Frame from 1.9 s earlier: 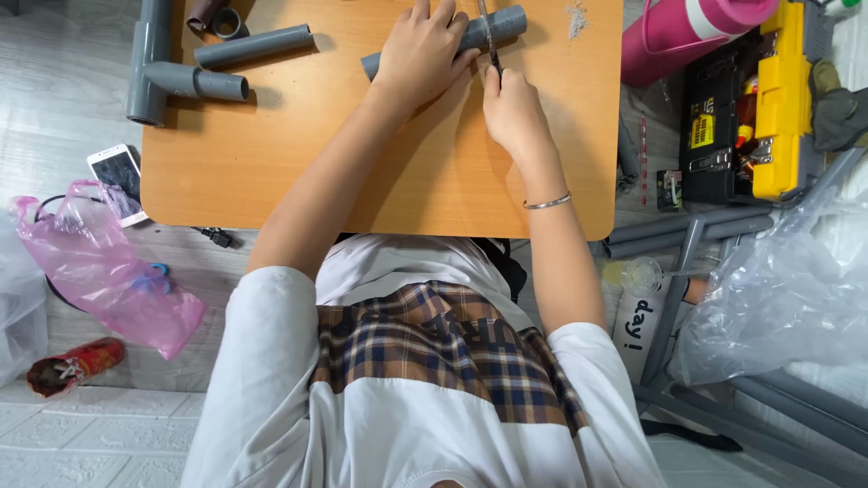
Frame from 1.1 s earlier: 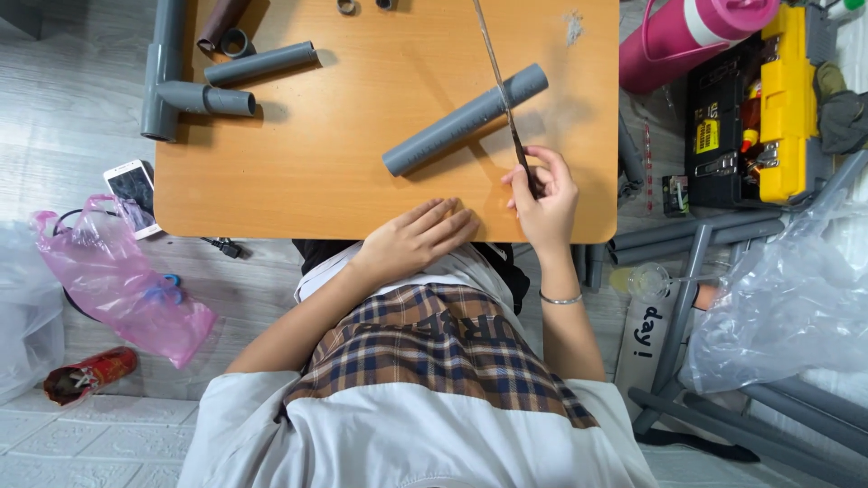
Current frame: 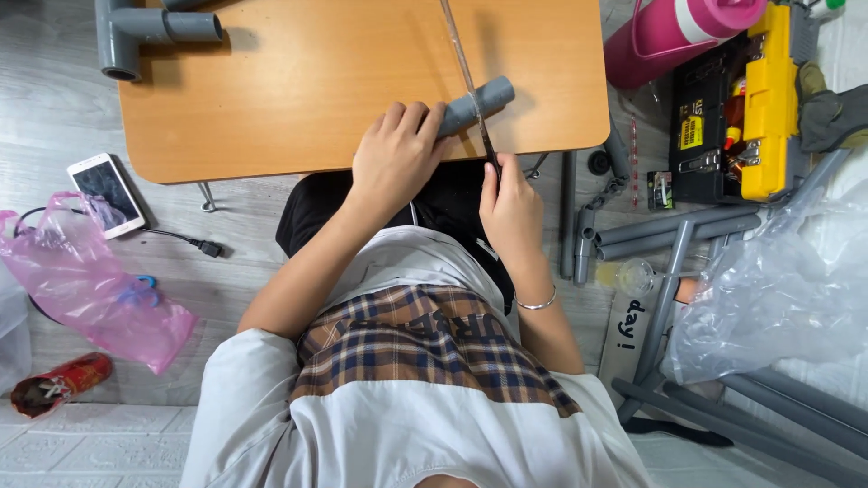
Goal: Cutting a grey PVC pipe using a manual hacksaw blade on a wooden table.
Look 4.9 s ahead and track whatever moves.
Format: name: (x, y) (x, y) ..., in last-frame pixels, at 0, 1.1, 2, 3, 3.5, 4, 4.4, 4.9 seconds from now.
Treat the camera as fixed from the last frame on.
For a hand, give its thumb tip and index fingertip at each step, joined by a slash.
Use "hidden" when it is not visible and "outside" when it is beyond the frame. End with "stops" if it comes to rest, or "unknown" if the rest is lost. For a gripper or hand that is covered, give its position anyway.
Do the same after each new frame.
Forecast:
grey PVC pipe with a saw notch: (441, 121) (428, 118) (426, 125) (422, 121) (422, 119) (417, 112) (424, 124) (422, 125)
black-handled hacksaw blade: (473, 92) (466, 82) (466, 93) (467, 108) (458, 75) (457, 86) (463, 93) (465, 99)
left hand: (452, 134)/(437, 109) (457, 123)/(439, 100) (454, 126)/(444, 95) (453, 128)/(436, 102) (454, 123)/(431, 104) (449, 118)/(428, 92) (456, 130)/(436, 104) (457, 134)/(435, 106)
right hand: (490, 170)/(495, 164) (484, 147)/(492, 165) (491, 158)/(493, 181) (477, 186)/(484, 194) (472, 146)/(478, 163) (471, 158)/(477, 174) (474, 160)/(480, 178) (471, 171)/(479, 185)

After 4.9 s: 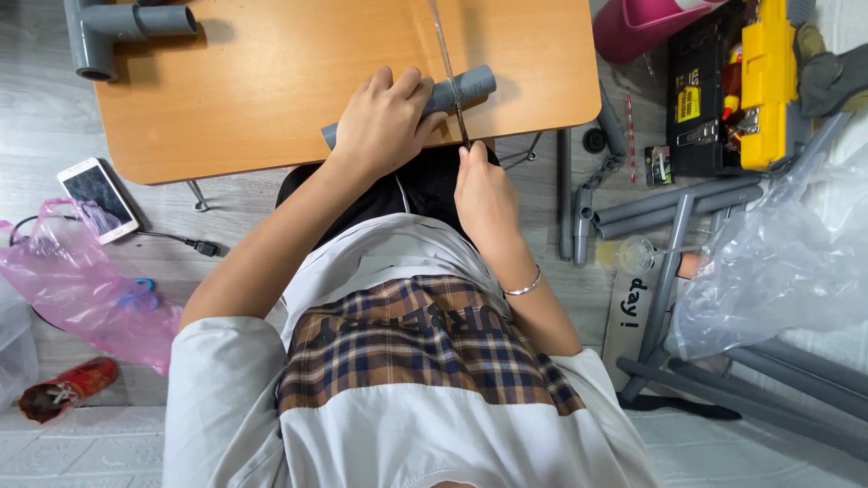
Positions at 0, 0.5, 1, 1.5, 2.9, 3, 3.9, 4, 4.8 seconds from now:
grey PVC pipe with a saw notch: (408, 108) (412, 108) (401, 85) (392, 62) (407, 90) (407, 89) (414, 102) (409, 96) (404, 90)
left hand: (445, 116)/(420, 87) (448, 118)/(425, 88) (437, 92)/(412, 65) (429, 69)/(402, 41) (440, 97)/(418, 71) (439, 96)/(416, 70) (446, 111)/(427, 79) (443, 104)/(418, 73) (436, 100)/(414, 69)

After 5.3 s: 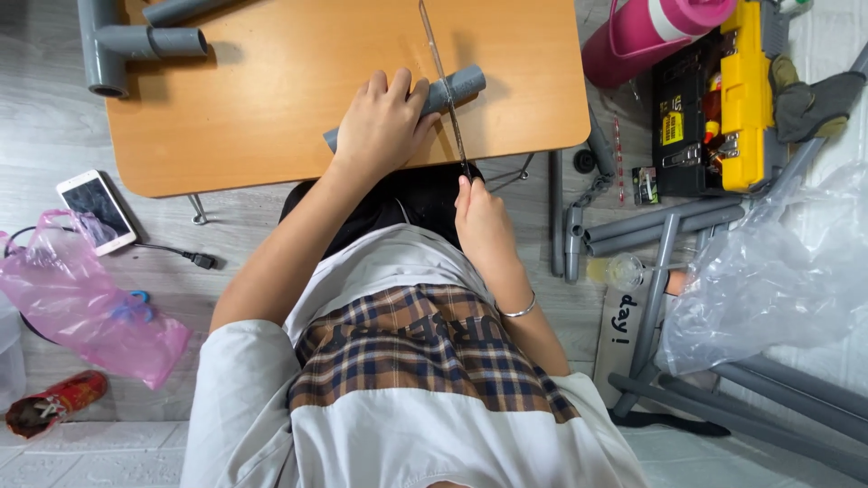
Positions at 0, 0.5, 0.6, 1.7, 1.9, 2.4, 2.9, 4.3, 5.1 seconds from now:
grey PVC pipe with a saw notch: (406, 110) (404, 108) (404, 110) (403, 108) (396, 102) (410, 113) (417, 126) (407, 109) (407, 113)
black-handled hacksaw blade: (449, 103) (454, 115) (450, 102) (449, 104) (446, 111) (453, 97) (452, 99) (448, 93) (446, 85)
left hand: (437, 116)/(415, 84) (436, 113)/(413, 89) (439, 118)/(417, 91) (437, 116)/(414, 86) (430, 113)/(408, 81) (442, 121)/(421, 90) (447, 129)/(426, 99) (440, 117)/(421, 88) (442, 120)/(419, 92)
right hand: (462, 181)/(462, 207) (474, 193)/(477, 222) (468, 176)/(470, 208) (461, 173)/(466, 205) (462, 183)/(462, 211) (460, 164)/(462, 189) (471, 172)/(478, 179) (463, 164)/(470, 179) (459, 151)/(465, 166)

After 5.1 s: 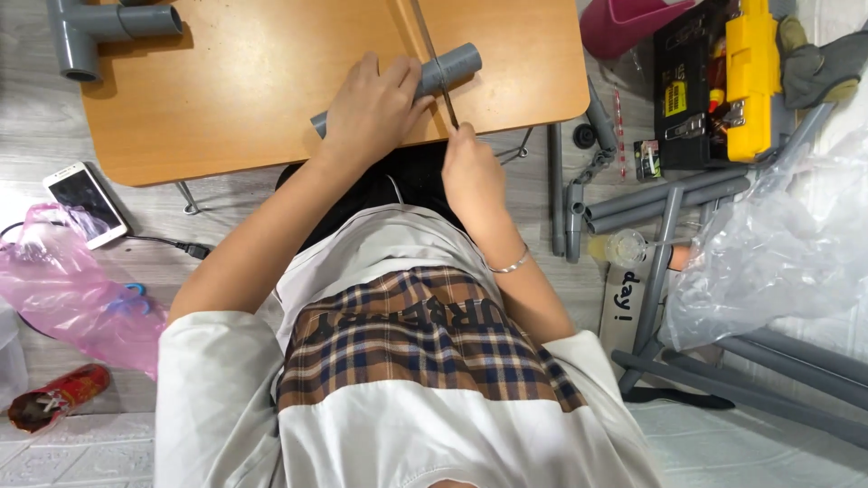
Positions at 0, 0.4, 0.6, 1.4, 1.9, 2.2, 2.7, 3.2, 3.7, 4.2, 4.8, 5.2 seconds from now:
grey PVC pipe with a saw notch: (396, 92) (387, 77) (385, 71) (397, 81) (393, 93) (391, 88) (390, 88) (388, 85) (381, 80) (411, 100) (376, 62) (372, 67)
black-handled hacksaw blade: (435, 61) (433, 67) (441, 90) (446, 83) (440, 84) (435, 76) (433, 65) (433, 67) (432, 81) (452, 71) (436, 93) (430, 85)
left hand: (433, 98)/(408, 69) (422, 83)/(397, 56) (420, 77)/(397, 46) (432, 91)/(408, 58) (422, 101)/(406, 80) (419, 94)/(401, 64) (421, 93)/(404, 60) (419, 89)/(400, 58) (412, 86)/(392, 56) (443, 109)/(426, 80) (407, 68)/(389, 36) (409, 74)/(383, 48)
right hand: (451, 131)/(458, 147) (448, 135)/(456, 153) (463, 167)/(468, 186) (459, 155)/(467, 173) (456, 164)/(465, 179) (459, 149)/(465, 170) (450, 136)/(456, 155) (449, 136)/(454, 156) (452, 159)/(459, 182) (461, 146)/(469, 164) (459, 176)/(467, 194) (451, 162)/(454, 184)

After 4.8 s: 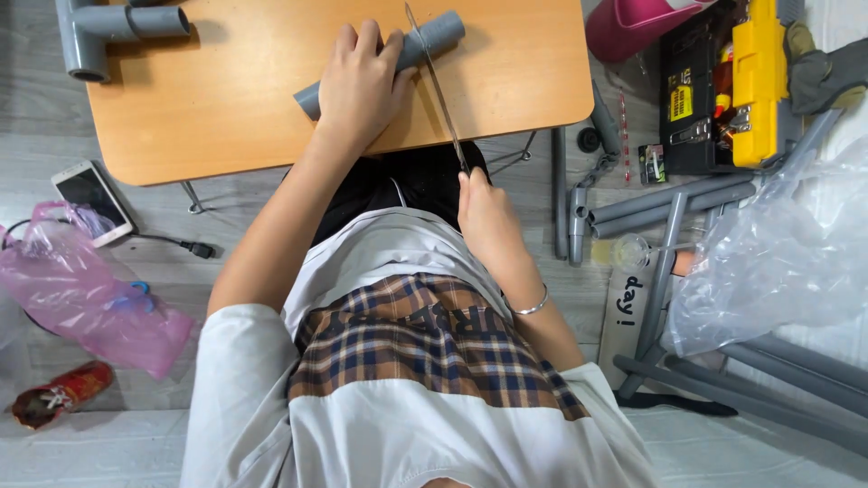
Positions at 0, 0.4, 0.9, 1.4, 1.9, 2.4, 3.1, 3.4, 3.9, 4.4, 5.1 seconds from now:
right hand: (461, 178)/(469, 196) (453, 164)/(457, 186) (451, 170)/(457, 191) (458, 166)/(464, 191) (459, 175)/(465, 193) (457, 176)/(462, 189) (456, 174)/(460, 188) (456, 175)/(460, 189) (455, 174)/(459, 190) (454, 174)/(457, 188) (455, 181)/(455, 181)

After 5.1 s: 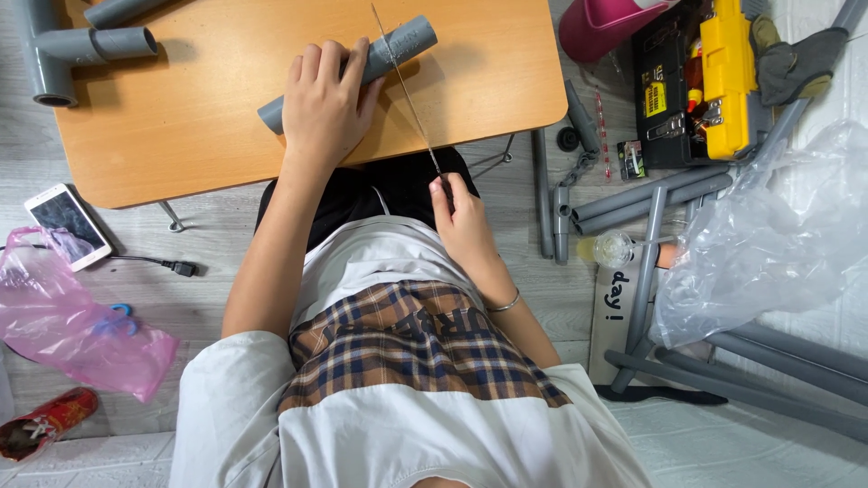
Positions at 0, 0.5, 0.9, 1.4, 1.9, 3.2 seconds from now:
grey PVC pipe with a saw notch: (347, 75) (345, 81) (357, 96) (361, 97) (358, 101) (350, 101)
black-handled hacksaw blade: (410, 100) (402, 94) (402, 82) (409, 91) (406, 93) (399, 94)
left hand: (379, 71)/(360, 43) (378, 85)/(357, 53) (393, 101)/(371, 71) (396, 100)/(371, 73) (388, 128)/(374, 71) (383, 103)/(354, 81)
right hand: (434, 188)/(434, 188) (435, 176)/(442, 192) (420, 161)/(430, 180) (426, 177)/(434, 194) stops

